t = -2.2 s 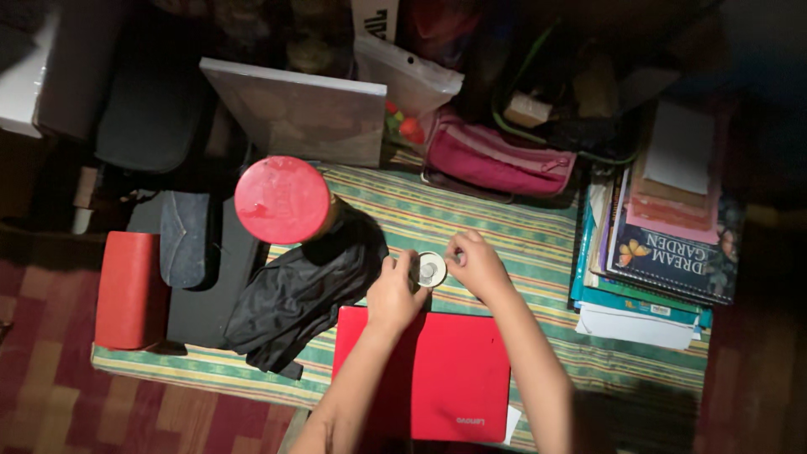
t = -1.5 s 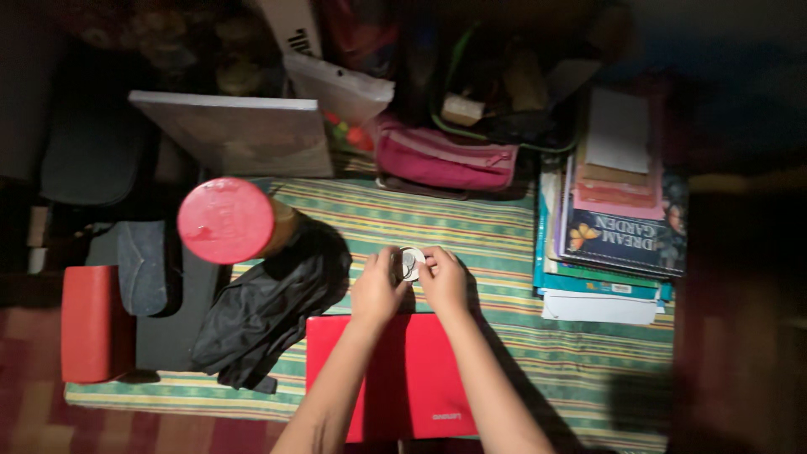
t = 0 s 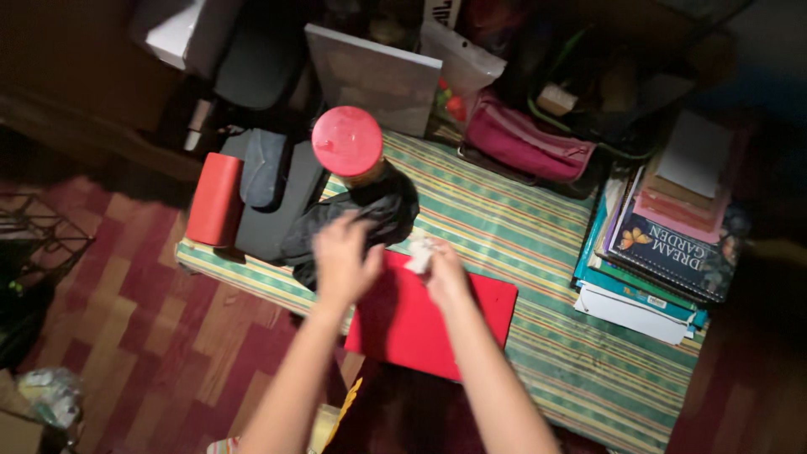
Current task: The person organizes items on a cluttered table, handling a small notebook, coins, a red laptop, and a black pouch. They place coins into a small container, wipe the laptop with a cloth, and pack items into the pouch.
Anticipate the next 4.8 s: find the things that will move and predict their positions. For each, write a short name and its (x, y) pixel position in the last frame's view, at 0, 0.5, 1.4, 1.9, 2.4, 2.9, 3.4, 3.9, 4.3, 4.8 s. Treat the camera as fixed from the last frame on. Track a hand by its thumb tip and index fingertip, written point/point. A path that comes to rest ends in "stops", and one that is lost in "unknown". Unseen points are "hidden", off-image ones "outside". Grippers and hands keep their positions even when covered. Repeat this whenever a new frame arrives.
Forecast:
black zippered pouch: (353, 224) (354, 229) (463, 228) (505, 230) (490, 237) (471, 239) (481, 223) (487, 224) (475, 229) (476, 229)
small white cloth: (420, 255) (499, 314) (509, 304) (533, 310) (573, 339) stops
small white charger: hidden hidden hidden hidden hidden (453, 215) (453, 215) (457, 228) (441, 216) (434, 219)
left hand: (378, 253)/(368, 225) (313, 216)/(313, 211) (436, 177)/(441, 160) (476, 194)/(468, 162) (444, 254)/(450, 232) (420, 256)/(416, 205) (442, 243)/(445, 203) (435, 245)/(451, 209) (421, 226)/(427, 194) (223, 208)/(172, 184)
right hand: (427, 246)/(426, 237) (502, 285)/(495, 285) (526, 268)/(520, 268) (555, 282)/(553, 285) (533, 281)/(540, 272) (517, 262)/(520, 250) (495, 252)/(511, 215) (455, 230)/(475, 216) (439, 220)/(454, 212) (455, 253)/(462, 262)

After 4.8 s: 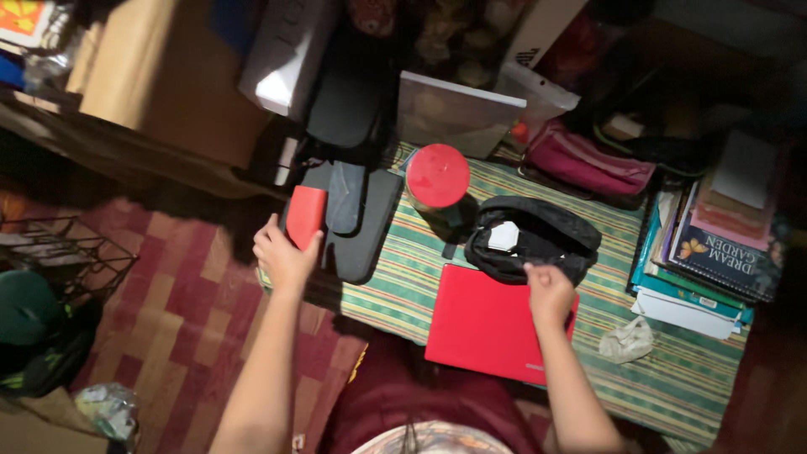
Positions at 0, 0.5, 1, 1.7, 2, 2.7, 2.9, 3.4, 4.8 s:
black zippered pouch: (532, 242) (532, 242) (532, 242) (532, 242) (532, 242) (519, 250) (518, 249) (544, 240) (513, 227)
dark gray hard case: (347, 98) (347, 98) (347, 98) (345, 111) (451, 159) (572, 209) (540, 220) (545, 223) hidden
left hand: (321, 236)/(277, 218) (333, 223)/(282, 196) (353, 213)/(287, 179) (278, 140)/(305, 147) (438, 146)/(407, 121) (506, 221)/(495, 195) (499, 201)/(488, 202) (537, 200)/(537, 191) (571, 224)/(572, 215)
right hand: (529, 266)/(534, 274) (413, 257)/(413, 256) (366, 189)/(380, 197) (365, 142)/(364, 139) (484, 228)/(496, 184) (562, 241)/(577, 217) (560, 246)/(566, 217) (571, 244)/(565, 216) (593, 224)/(594, 223)

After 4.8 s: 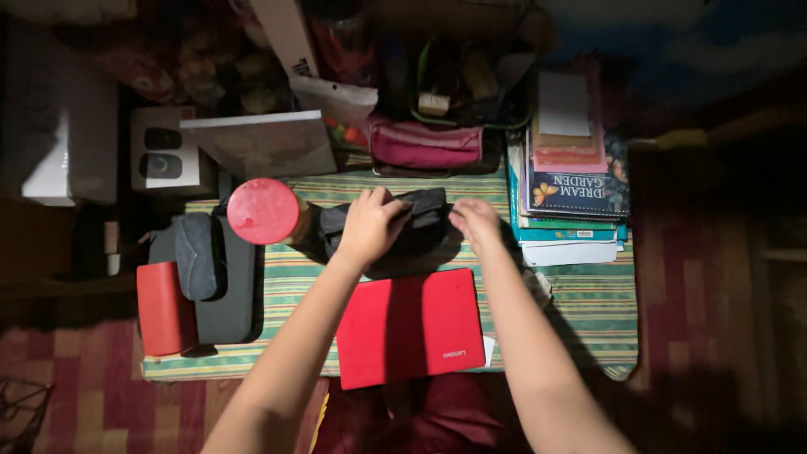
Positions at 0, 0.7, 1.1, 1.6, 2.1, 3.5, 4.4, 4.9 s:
black zippered pouch: (393, 227) (400, 228) (397, 222) (393, 219) (394, 213) (422, 233) (410, 243) (393, 237)
left hand: (405, 218)/(405, 208) (364, 254)/(367, 221) (346, 251)/(346, 225) (327, 245)/(318, 253) (319, 240)/(315, 239) (344, 235)/(342, 242) (319, 258)/(322, 263) (306, 258)/(302, 269)
right hand: (458, 201)/(461, 199) (442, 229)/(453, 233) (420, 212)/(424, 215) (379, 234)/(404, 217) (320, 271)/(306, 235) (381, 260)/(360, 228) (320, 273)/(323, 263) (437, 220)/(445, 227)

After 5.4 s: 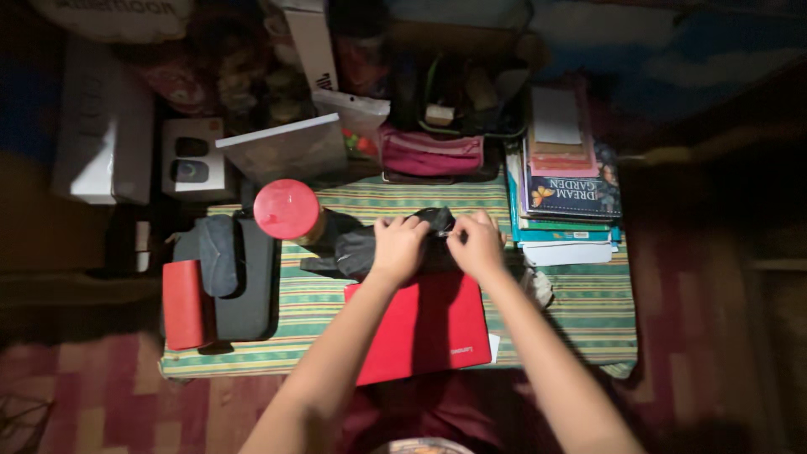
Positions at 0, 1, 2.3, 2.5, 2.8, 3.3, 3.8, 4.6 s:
black zippered pouch: (397, 245) (391, 258) (173, 141) (178, 140) (180, 134) (144, 150) (141, 153) hidden
jar with red lid: (289, 211) (289, 211) (289, 211) (289, 211) (289, 211) (289, 211) (284, 213) outside
left hand: (421, 240)/(426, 229) (341, 300)/(328, 268) (161, 186)/(100, 148) (151, 179)/(105, 150) (148, 170)/(100, 140) (119, 154)/(90, 114) (232, 277)/(230, 260) outside
right hand: (458, 235)/(464, 235) (446, 254)/(443, 224) (206, 143)/(224, 143) (214, 161)/(232, 153) (215, 168)/(239, 152) (176, 193)/(174, 168) (262, 242)/(279, 179) outside

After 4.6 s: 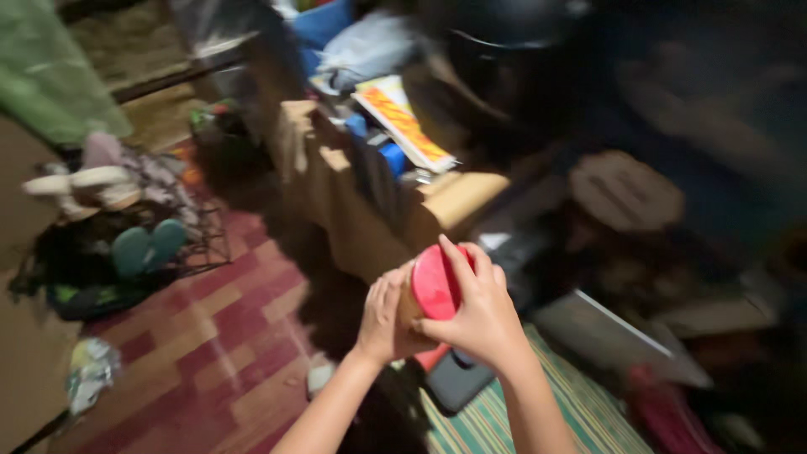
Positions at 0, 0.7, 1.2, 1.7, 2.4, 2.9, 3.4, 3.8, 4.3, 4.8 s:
jar with red lid: (431, 288) (260, 87) (320, 26) (334, 34) (308, 48) (315, 77) (331, 117) (328, 118) (322, 120) (320, 72)
white plastic bag bundle: (366, 50) (366, 50) (366, 50) (379, 40) (364, 17) stops
small blue and white box: hidden (367, 100) (367, 100) (367, 100) (367, 100) (367, 100) (367, 100) (370, 103) (402, 101) (386, 60)
left hand: (439, 332)/(409, 262) (273, 130)/(254, 69) (313, 53)/(326, 17) (394, 67)/(413, 54) (389, 96)/(399, 97) (398, 106)/(401, 109) (379, 112)/(411, 101) (350, 126)/(397, 122) (418, 115)/(425, 113) (375, 127)/(382, 132)
right hand: (417, 330)/(444, 240) (234, 101)/(251, 34) (290, 26)/outside (312, 32)/outside (281, 49)/(330, 19) (290, 80)/(334, 55) (312, 119)/(350, 99) (307, 122)/(345, 99) (300, 129)/(336, 103) (296, 88)/(332, 52)

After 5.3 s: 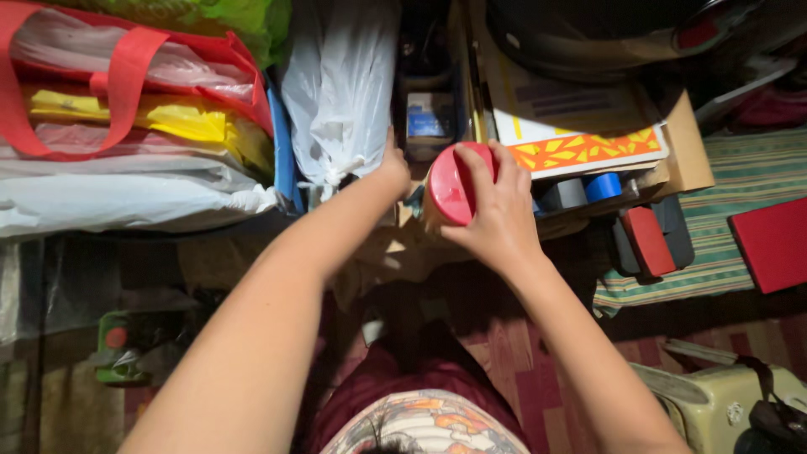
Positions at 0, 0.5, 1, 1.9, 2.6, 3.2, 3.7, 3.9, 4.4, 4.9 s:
jar with red lid: (459, 187) (431, 179) (427, 159) stops
left hand: (404, 191)/(406, 172) (395, 178)/(400, 160) (368, 229)/(340, 219) (154, 231)/(133, 230) (216, 273)/(209, 278) (157, 254)/(156, 261) (105, 288)/(101, 303) (90, 338)/(96, 334) (232, 305)/(225, 300) (119, 203)/(113, 196)
right hand: (445, 233)/(463, 149) (416, 211)/(430, 148) (421, 188)/(416, 141) (371, 225)/(370, 220) (278, 303)/(274, 294) (221, 262)/(225, 251) (198, 244)/(206, 247) (208, 284)/(206, 303) (235, 285)/(226, 305) (215, 284)/(222, 278)

